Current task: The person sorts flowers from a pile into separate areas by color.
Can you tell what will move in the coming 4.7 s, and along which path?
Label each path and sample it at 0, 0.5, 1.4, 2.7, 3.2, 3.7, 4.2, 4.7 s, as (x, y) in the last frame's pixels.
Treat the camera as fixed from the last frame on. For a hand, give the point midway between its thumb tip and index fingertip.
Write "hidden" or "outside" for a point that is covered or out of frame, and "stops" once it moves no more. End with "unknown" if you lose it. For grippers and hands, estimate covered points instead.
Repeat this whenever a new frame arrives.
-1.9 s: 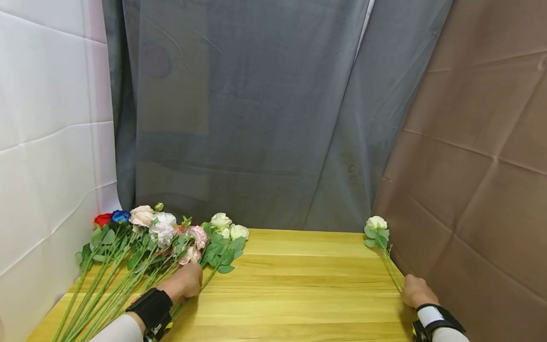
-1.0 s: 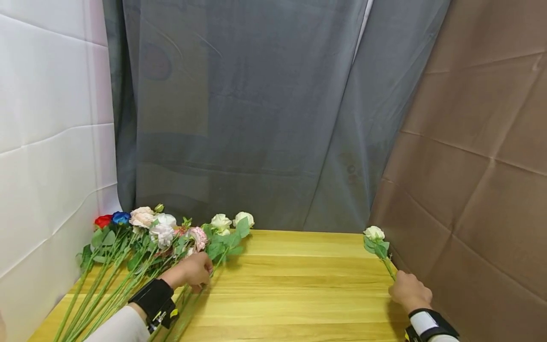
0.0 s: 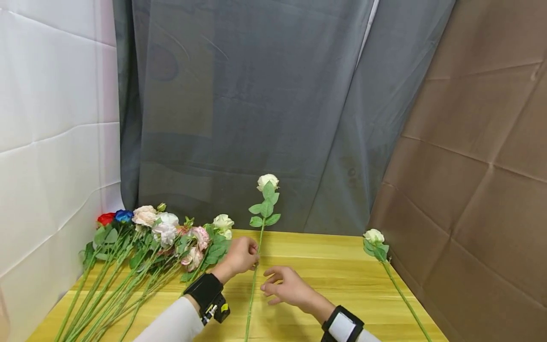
cream white rose: (262, 231) (272, 228) (328, 223) hidden hidden (392, 261) stops
cream white rose: (208, 256) (208, 256) (208, 256) (208, 256) (211, 249) (219, 239) (230, 237) (243, 233)
left hand: (260, 258) (277, 253) (203, 274) (185, 289) (188, 287) (199, 281) (217, 276) (238, 274)
right hand: (270, 281) (271, 285) (337, 281) unknown

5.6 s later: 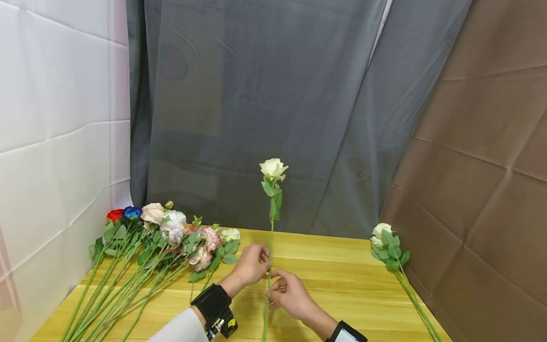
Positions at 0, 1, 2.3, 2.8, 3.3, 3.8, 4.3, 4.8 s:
cream white rose: (273, 220) (334, 229) hidden (384, 270) stops
cream white rose: (215, 264) (215, 264) (215, 264) (221, 258) (236, 245) (261, 230) (268, 228) (303, 225)
left hand: (276, 264) (209, 288) (203, 295) (211, 293) (232, 278) (265, 263) (275, 260) (254, 268)
right hand: (273, 286) (337, 287) unknown

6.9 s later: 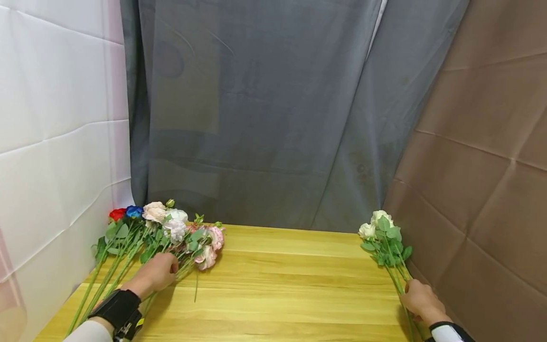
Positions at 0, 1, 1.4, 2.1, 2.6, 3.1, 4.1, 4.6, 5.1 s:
light pink flower spray: (200, 253) (199, 239) (212, 240) (249, 239) (268, 248) (272, 250) (312, 244) (331, 249) (343, 257)
left hand: (176, 274) (194, 262) (208, 265) (249, 264) (269, 272) (276, 274) (189, 275) (163, 289) (165, 294)

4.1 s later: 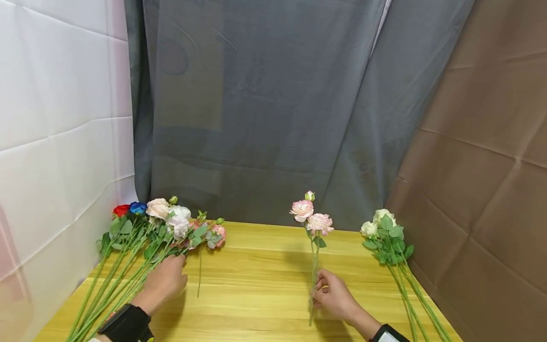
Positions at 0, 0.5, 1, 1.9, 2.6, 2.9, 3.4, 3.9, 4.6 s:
light pink flower spray: (314, 242) (333, 247) (345, 255) stops
coral pink flower spray: (199, 239) (199, 239) (199, 239) (202, 229) (194, 224) (195, 226) (204, 222) (233, 218) (261, 220)
left hand: (192, 271) (166, 285) (169, 290) (185, 281) (199, 274) (206, 274) (220, 264) (247, 265) (271, 269)
right hand: (319, 289) (346, 286) (364, 284) (373, 280) (359, 278) (349, 278) (325, 275) (264, 291) (268, 289)

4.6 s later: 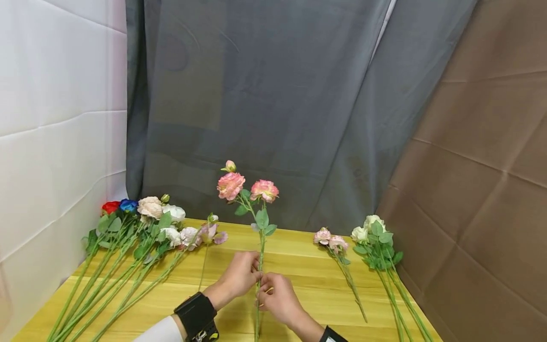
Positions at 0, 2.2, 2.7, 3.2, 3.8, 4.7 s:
coral pink flower spray: (259, 222) (335, 247) stops
white peony stem with bud: (179, 254) (179, 254) (184, 248) (194, 233) (228, 233) (258, 238)
left hand: (267, 272) (165, 282) (169, 274) (183, 265) (222, 262) (261, 268)
right hand: (264, 292) (359, 294) (356, 288) (350, 278) (306, 284) (255, 294)

